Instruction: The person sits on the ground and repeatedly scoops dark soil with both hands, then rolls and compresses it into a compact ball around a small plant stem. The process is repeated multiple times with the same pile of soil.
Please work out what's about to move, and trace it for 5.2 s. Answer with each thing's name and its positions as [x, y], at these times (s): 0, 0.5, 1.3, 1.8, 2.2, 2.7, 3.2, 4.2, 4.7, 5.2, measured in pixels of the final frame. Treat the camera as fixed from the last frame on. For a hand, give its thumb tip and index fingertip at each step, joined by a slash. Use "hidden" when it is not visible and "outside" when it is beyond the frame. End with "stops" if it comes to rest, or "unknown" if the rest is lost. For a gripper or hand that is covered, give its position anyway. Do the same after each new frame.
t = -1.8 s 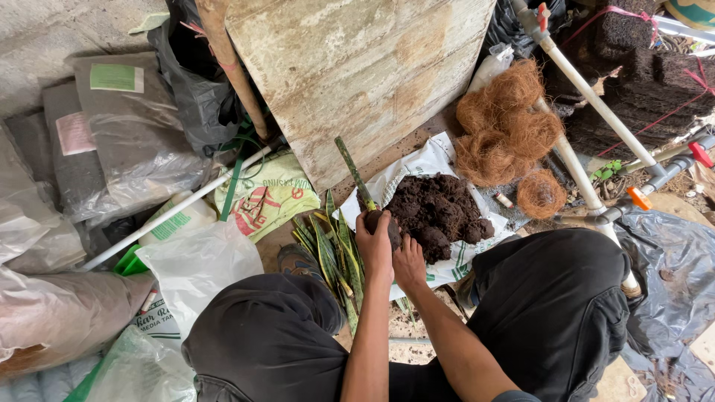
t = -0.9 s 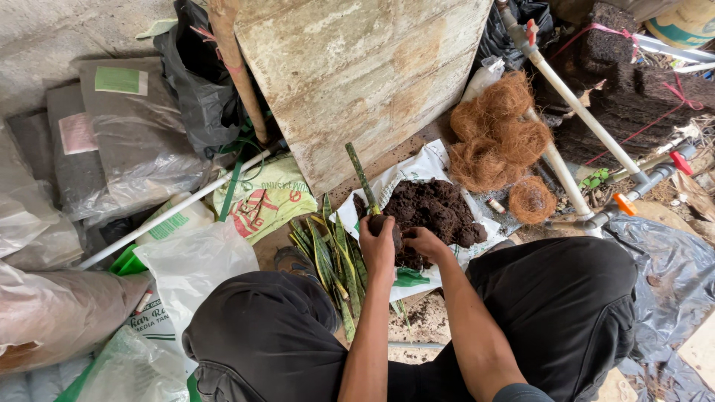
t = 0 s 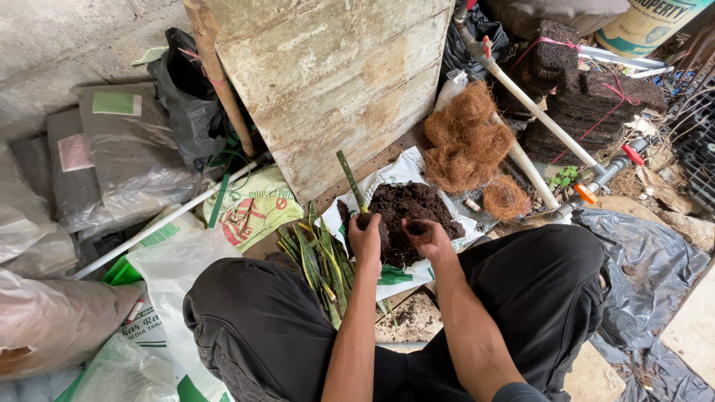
soil ball with green plant stem: [365, 221] [365, 222] [368, 214] [372, 216] [376, 214] [385, 213] [393, 214] [399, 214] [407, 215] [418, 216]
handful of dark soil: [417, 229] [407, 224] [431, 204] [430, 213] [426, 215] [418, 208] hidden hidden hidden hidden
left hand: [379, 216]/[370, 216] [378, 217]/[365, 215] [381, 210]/[373, 208] [386, 212]/[377, 209] [387, 209]/[378, 203] [393, 206]/[383, 200] [388, 205]/[388, 205] [387, 208]/[384, 189] [394, 205]/[397, 186] [416, 220]/[397, 191]
right hand: [418, 218]/[409, 219] [405, 212]/[402, 209] [427, 190]/[418, 196] [428, 206]/[422, 206] [423, 209]/[417, 205] [439, 193]/[419, 190] [414, 217]/[402, 198] [412, 213]/[409, 190] [445, 193]/[420, 184] [408, 204]/[405, 204]

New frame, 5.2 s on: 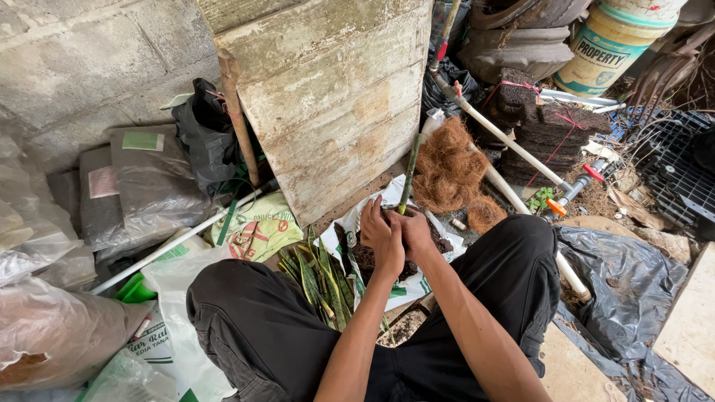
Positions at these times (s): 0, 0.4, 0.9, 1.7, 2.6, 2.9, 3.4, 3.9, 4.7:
left hand: [394, 218]/[379, 199] [381, 212]/[368, 205] [418, 226]/[383, 206] [408, 223]/[390, 206] [403, 220]/[396, 209] [378, 215]/[381, 211] [411, 224]/[395, 210] [407, 231]/[402, 217] [383, 217]/[390, 210]
right hand: [390, 211]/[388, 212] [407, 199]/[387, 200] [403, 198]/[400, 208] [400, 203]/[393, 209] [401, 206]/[396, 209] [408, 201]/[384, 200] [400, 204]/[393, 208] [403, 202]/[385, 207] [407, 204]/[383, 197]

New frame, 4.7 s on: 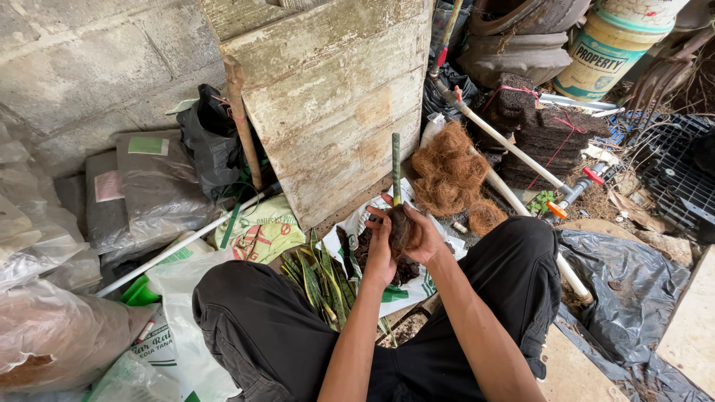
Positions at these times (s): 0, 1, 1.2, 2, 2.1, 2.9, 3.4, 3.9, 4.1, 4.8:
left hand: [385, 219]/[391, 212] [387, 222]/[394, 215] [401, 222]/[403, 219] [410, 228]/[397, 215] [403, 226]/[399, 219] [408, 231]/[400, 220] [413, 231]/[401, 216] [397, 224]/[395, 215] [406, 228]/[394, 214] [422, 237]/[400, 216]
right hand: [408, 206]/[384, 199] [409, 204]/[393, 208] [402, 211]/[394, 213] [399, 209]/[394, 212] [406, 211]/[394, 208] [399, 209]/[384, 207] [398, 212]/[395, 215] [405, 202]/[386, 197] [403, 211]/[395, 212] [407, 204]/[398, 208]

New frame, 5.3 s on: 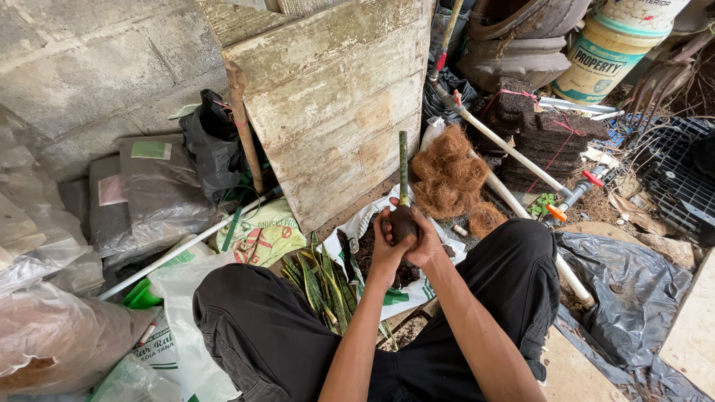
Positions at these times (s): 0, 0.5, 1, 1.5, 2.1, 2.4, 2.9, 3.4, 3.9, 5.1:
left hand: [416, 239]/[389, 212] [404, 225]/[390, 213] [414, 231]/[393, 212] [403, 225]/[385, 211] [383, 219]/[388, 208] [381, 219]/[385, 209] [379, 221]/[379, 210] [387, 219]/[391, 211] [384, 216]/[389, 212] [389, 221]/[395, 213]
right hand: [414, 204]/[392, 200] [402, 216]/[390, 208] [397, 213]/[393, 215] [403, 203]/[382, 199] [394, 212]/[382, 202] [394, 215]/[380, 201] [398, 214]/[383, 203] [397, 211]/[382, 206] [394, 215]/[382, 210] [407, 209]/[397, 212]

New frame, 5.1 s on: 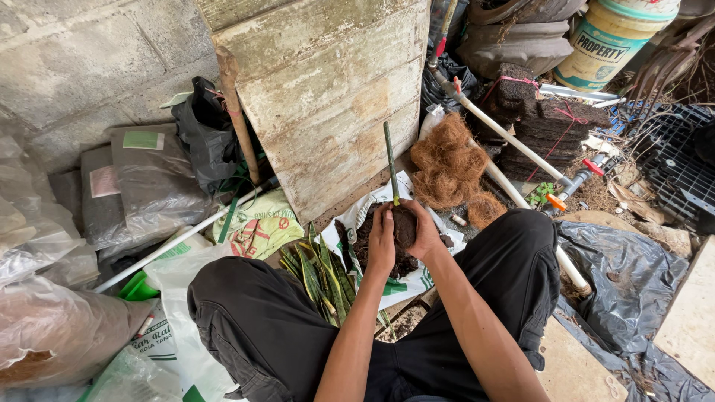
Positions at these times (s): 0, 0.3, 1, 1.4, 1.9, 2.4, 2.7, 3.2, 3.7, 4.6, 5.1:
soil ball with green plant stem: [402, 221] [403, 220] [405, 214] [404, 215] [404, 219] [378, 216] [359, 221] [342, 218] [338, 225] stops
left hand: [388, 213]/[395, 205] [395, 214]/[393, 203] [413, 220]/[393, 204] [416, 225]/[399, 205] [425, 235]/[396, 205] [393, 222]/[375, 209] [372, 221]/[359, 219] [354, 217]/[341, 218] [343, 219]/[336, 224] stops
right hand: [406, 200]/[396, 203] [407, 201]/[396, 205] [417, 192]/[390, 195] [404, 198]/[396, 203] [407, 200]/[401, 205] [403, 187]/[382, 205] [385, 194]/[376, 195] [379, 247]/[373, 224] [368, 263]/[363, 237] [374, 250]/[373, 241] [368, 260]/[367, 244]

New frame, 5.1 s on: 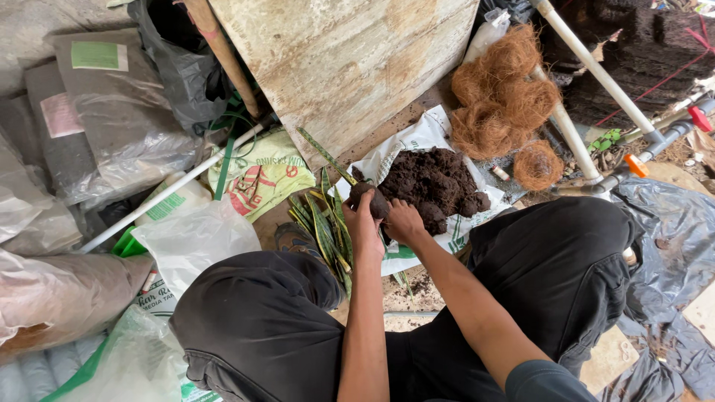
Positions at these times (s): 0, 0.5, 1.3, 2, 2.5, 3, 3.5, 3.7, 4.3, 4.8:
soil ball with green plant stem: [364, 197] [362, 199] [376, 209] [393, 217] [393, 213] [397, 220] [382, 215] [388, 215] [403, 218] [391, 216]
handful of dark soil: hidden hidden [430, 189] [432, 195] [433, 194] [434, 215] [438, 217] [435, 214] [443, 213] [448, 205]
left hand: [370, 192]/[359, 192] [368, 195]/[357, 195] [387, 200]/[376, 197] [403, 207]/[398, 195] [398, 204]/[398, 202] [396, 206]/[397, 198] [391, 205]/[387, 201] [398, 206]/[392, 197] [427, 229]/[414, 203] [410, 215]/[402, 201]
right hand: [388, 227]/[389, 208] [391, 219]/[388, 211] [425, 191]/[429, 177] [418, 204]/[423, 186] [420, 211]/[426, 184] [423, 208]/[427, 200] [424, 213]/[426, 199] [418, 219]/[427, 193] [425, 211]/[426, 195] [436, 210]/[429, 182]

